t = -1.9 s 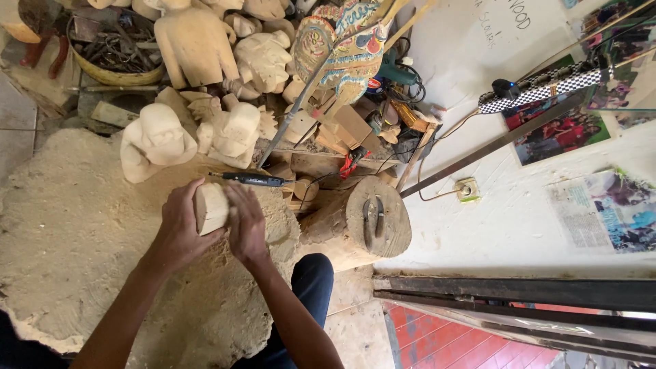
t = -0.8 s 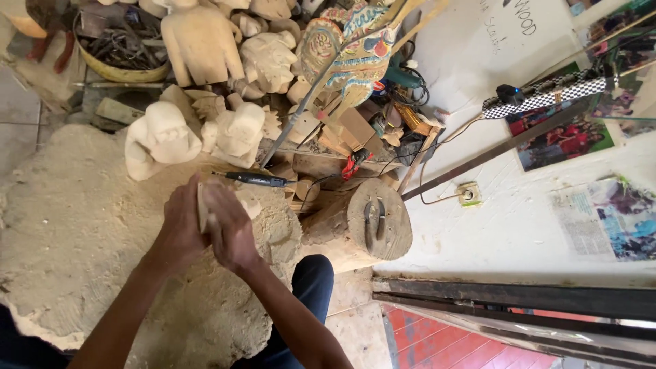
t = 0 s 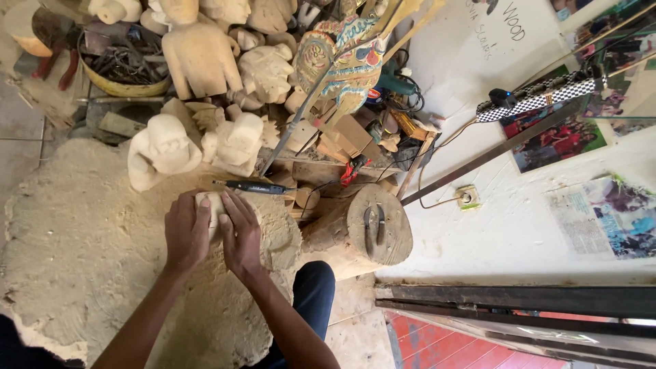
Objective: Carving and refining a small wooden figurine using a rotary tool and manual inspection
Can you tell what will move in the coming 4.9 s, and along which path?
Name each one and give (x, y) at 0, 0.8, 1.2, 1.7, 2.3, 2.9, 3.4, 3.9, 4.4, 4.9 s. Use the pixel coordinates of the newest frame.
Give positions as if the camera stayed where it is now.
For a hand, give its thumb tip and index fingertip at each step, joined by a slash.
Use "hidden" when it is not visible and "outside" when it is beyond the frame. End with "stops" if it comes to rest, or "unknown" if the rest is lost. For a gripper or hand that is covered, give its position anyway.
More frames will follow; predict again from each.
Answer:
left hand: (207, 200)/(206, 193) (207, 188)/(201, 191) (206, 189)/(205, 193) (204, 187)/(202, 190) (202, 191)/(202, 196) (201, 189)/(202, 203) (213, 193)/(200, 193) (208, 185)/(196, 187) stops
right hand: (224, 217)/(222, 193) (234, 214)/(228, 194) (214, 216)/(207, 196) (225, 224)/(217, 200) (228, 208)/(222, 191) (212, 234)/(204, 212) (237, 219)/(223, 199) (242, 216)/(244, 193) (242, 227)/(226, 204) (230, 216)/(227, 204)

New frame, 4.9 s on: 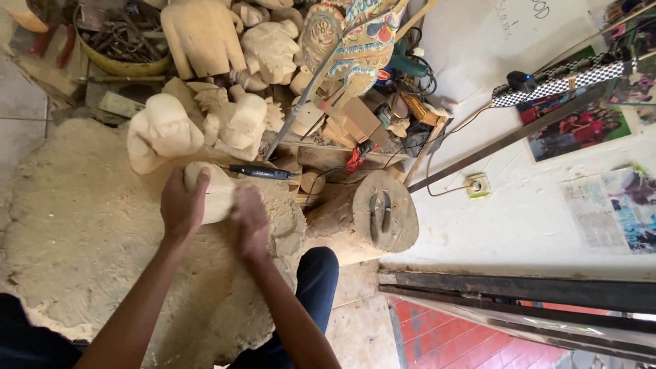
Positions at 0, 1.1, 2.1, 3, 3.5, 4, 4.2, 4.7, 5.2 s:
left hand: (207, 169)/(196, 174) (200, 186)/(202, 180) (217, 196)/(193, 177) (233, 205)/(213, 156) (214, 177)/(176, 176) (221, 186)/(198, 195) (211, 197)/(193, 172) (219, 229)/(206, 183) (215, 230)/(206, 182)
right hand: (233, 203)/(230, 190) (237, 196)/(227, 179) (282, 186)/(273, 174) (254, 170)/(242, 150) (267, 198)/(260, 178) (253, 195)/(247, 180) (240, 191)/(237, 180) (210, 221)/(200, 206) (233, 190)/(226, 182)

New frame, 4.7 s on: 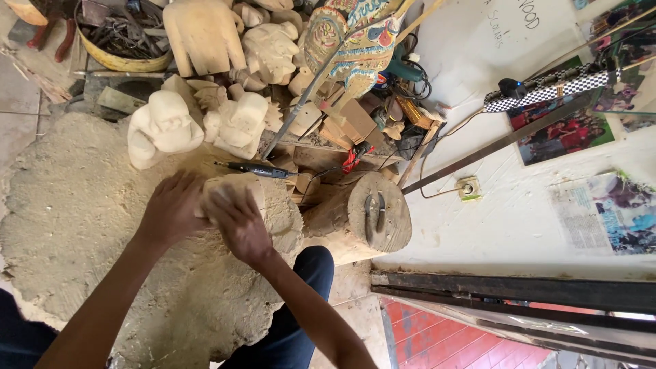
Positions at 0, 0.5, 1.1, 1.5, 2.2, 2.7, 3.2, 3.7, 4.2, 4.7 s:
small piece of sandpaper: hidden hidden hidden hidden (230, 199) (229, 199) (228, 199) (240, 202) (233, 180) hidden
left hand: (218, 225)/(206, 179) (214, 226)/(206, 178) (219, 227)/(206, 178) (218, 225)/(205, 180) (216, 225)/(203, 177) (213, 225)/(203, 179) (219, 227)/(202, 175) (229, 218)/(211, 184) (236, 210)/(216, 169) (237, 204)/(218, 167)
right hand: (210, 217)/(201, 202) (234, 186)/(226, 179) (245, 194)/(239, 183) (220, 210)/(211, 203) (229, 204)/(223, 196) (232, 188)/(220, 177) (226, 212)/(220, 202) (242, 199)/(237, 181) (241, 188)/(229, 168) (265, 178)/(256, 161)

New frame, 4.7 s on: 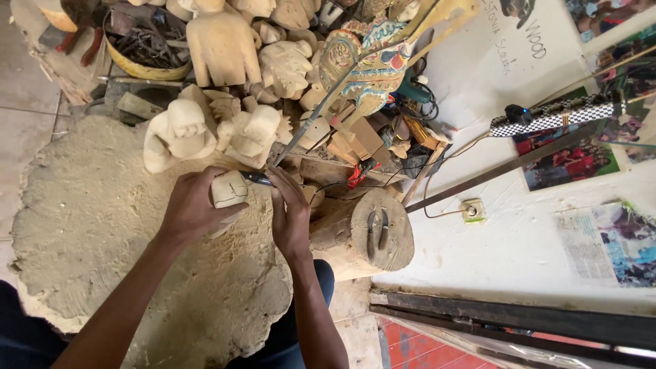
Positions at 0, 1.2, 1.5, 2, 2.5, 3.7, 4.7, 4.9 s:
pale roughly carved wooden figurine: (228, 196) (220, 199) (226, 200) (227, 202) (225, 198) (225, 197) (202, 221) (197, 217)
left hand: (245, 211)/(229, 175) (240, 206)/(225, 181) (245, 209)/(225, 182) (240, 210)/(221, 184) (238, 208)/(226, 181) (242, 210)/(223, 183) (243, 226)/(239, 190) (231, 229)/(240, 187)
right hand: (275, 188)/(267, 170) (228, 208)/(222, 199) (242, 191)/(236, 189) (241, 193)/(229, 188) (228, 201)/(223, 192) (239, 198)/(232, 194) (279, 218)/(269, 202) (272, 218)/(261, 205)

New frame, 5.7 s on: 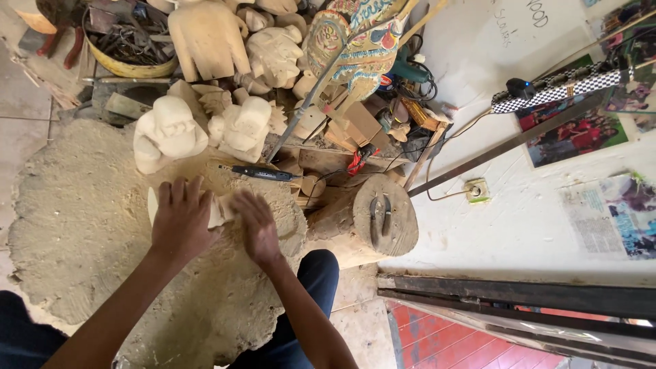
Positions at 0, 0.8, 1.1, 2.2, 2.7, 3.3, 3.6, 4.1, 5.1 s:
left hand: (219, 233)/(206, 197) (220, 228)/(207, 199) (216, 227)/(208, 199) (208, 210)/(207, 199) (213, 211)/(209, 200) (220, 220)/(207, 198) (217, 213)/(209, 198) (219, 224)/(208, 195) (213, 214)/(208, 200)
right hand: (234, 213)/(227, 200) (224, 211)/(216, 199) (241, 207)/(234, 192) (225, 224)/(214, 211) (231, 223)/(223, 208) (237, 215)/(228, 196) (225, 219)/(219, 206) (241, 219)/(230, 205) (230, 215)/(221, 208)

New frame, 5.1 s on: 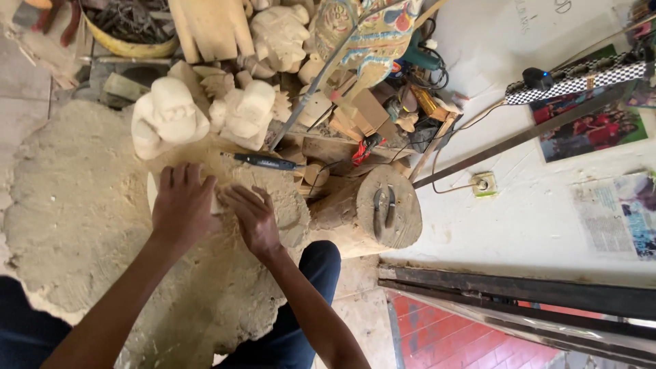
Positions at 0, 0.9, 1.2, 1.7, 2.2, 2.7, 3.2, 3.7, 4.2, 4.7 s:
small piece of sandpaper: (222, 195) (239, 190) (245, 189) hidden hidden hidden (228, 190) (266, 187) (246, 190) (225, 193)
left hand: (212, 202)/(208, 188) (212, 201)/(210, 190) (215, 207)/(208, 187) (226, 209)/(211, 185) (218, 215)/(207, 184) (208, 199)/(209, 185) (222, 213)/(206, 185) (221, 214)/(209, 189) (215, 204)/(208, 188) (212, 198)/(206, 189)
right hand: (230, 204)/(221, 196) (234, 208)/(225, 200) (247, 197)/(241, 190) (244, 211)/(238, 203) (249, 201)/(240, 191) (241, 206)/(233, 202) (235, 208)/(225, 199) (271, 190)/(263, 183) (233, 204)/(225, 201) (227, 213)/(222, 206)

